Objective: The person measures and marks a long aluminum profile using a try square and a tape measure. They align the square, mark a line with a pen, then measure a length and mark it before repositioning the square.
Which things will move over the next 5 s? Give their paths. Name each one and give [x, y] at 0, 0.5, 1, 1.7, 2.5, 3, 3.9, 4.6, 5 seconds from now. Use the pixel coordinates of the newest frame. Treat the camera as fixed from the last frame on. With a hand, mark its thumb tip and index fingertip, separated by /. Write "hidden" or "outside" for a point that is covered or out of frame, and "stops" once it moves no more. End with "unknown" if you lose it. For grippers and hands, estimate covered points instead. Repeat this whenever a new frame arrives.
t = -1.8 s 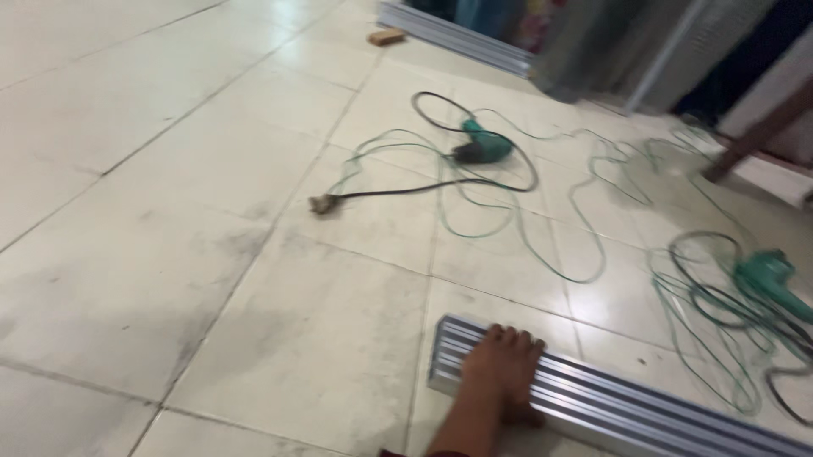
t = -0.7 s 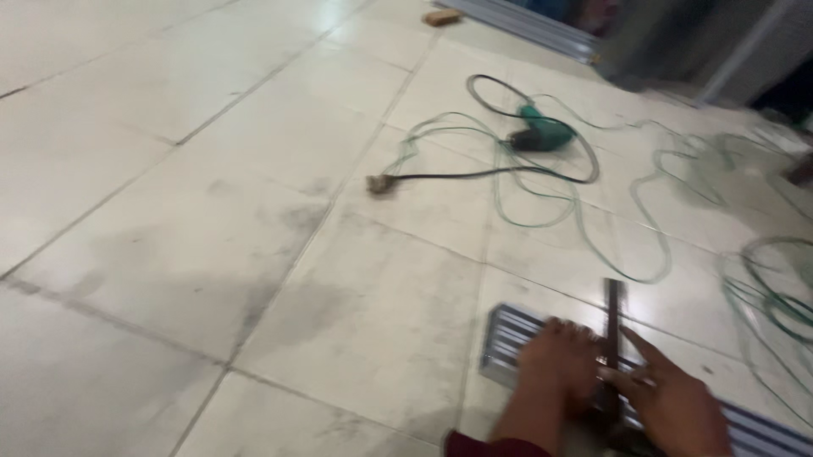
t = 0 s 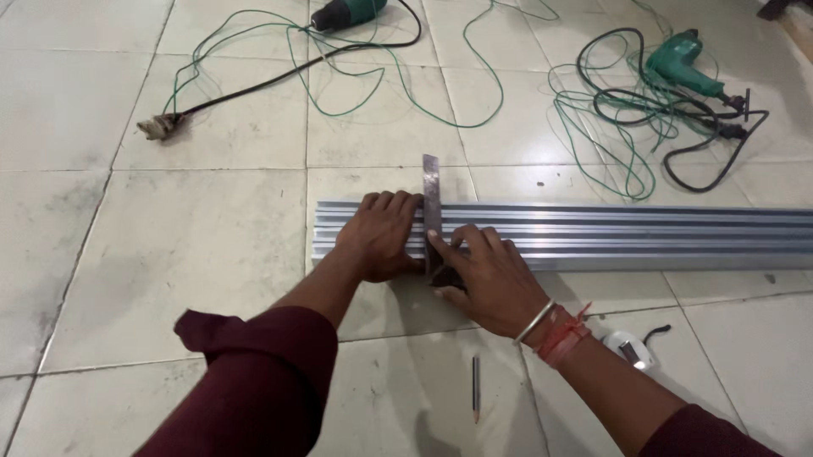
metal try square: [433, 228] [432, 229] [432, 231] [433, 234] [421, 241] [423, 227] stops
left hand: [424, 270]/[413, 197] [422, 266]/[410, 191] [425, 267]/[418, 197] [427, 269]/[418, 203] [416, 268]/[428, 190] [421, 268]/[420, 197] [415, 268]/[413, 212] stops
right hand: [440, 297]/[433, 236] [438, 292]/[433, 239] [442, 295]/[434, 241] [487, 304]/[473, 264] [471, 304]/[457, 279] [471, 286]/[463, 264] [463, 285]/[467, 255] stops

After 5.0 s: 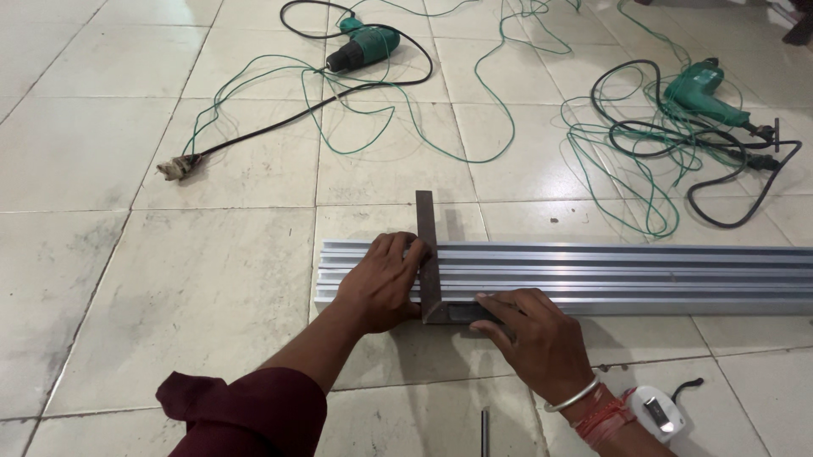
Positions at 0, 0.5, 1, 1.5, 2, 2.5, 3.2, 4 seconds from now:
right hand: [475, 328]/[480, 297] [479, 326]/[490, 302] stops

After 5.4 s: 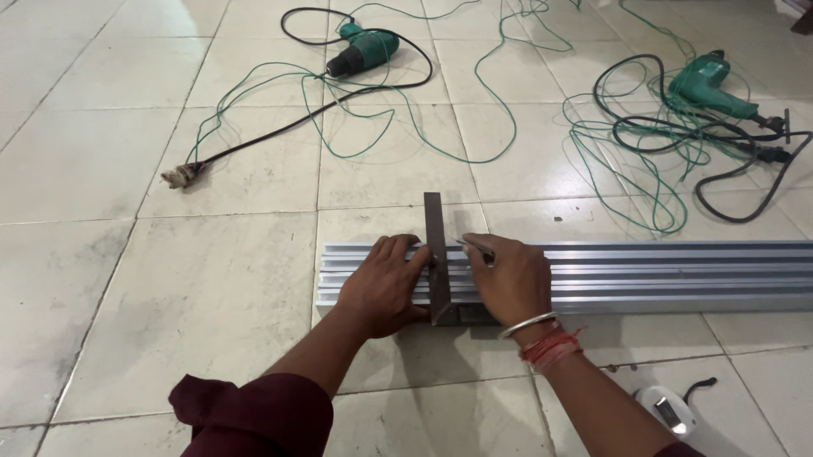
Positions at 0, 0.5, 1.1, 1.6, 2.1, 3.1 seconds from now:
striped pencil: [480, 251] [468, 258] [469, 294] [473, 309] [474, 296] [560, 266]
right hand: [468, 249]/[468, 238] [459, 256]/[456, 243] [458, 295]/[458, 281] [466, 316]/[456, 299] [470, 301]/[466, 290] [571, 254]/[557, 262]

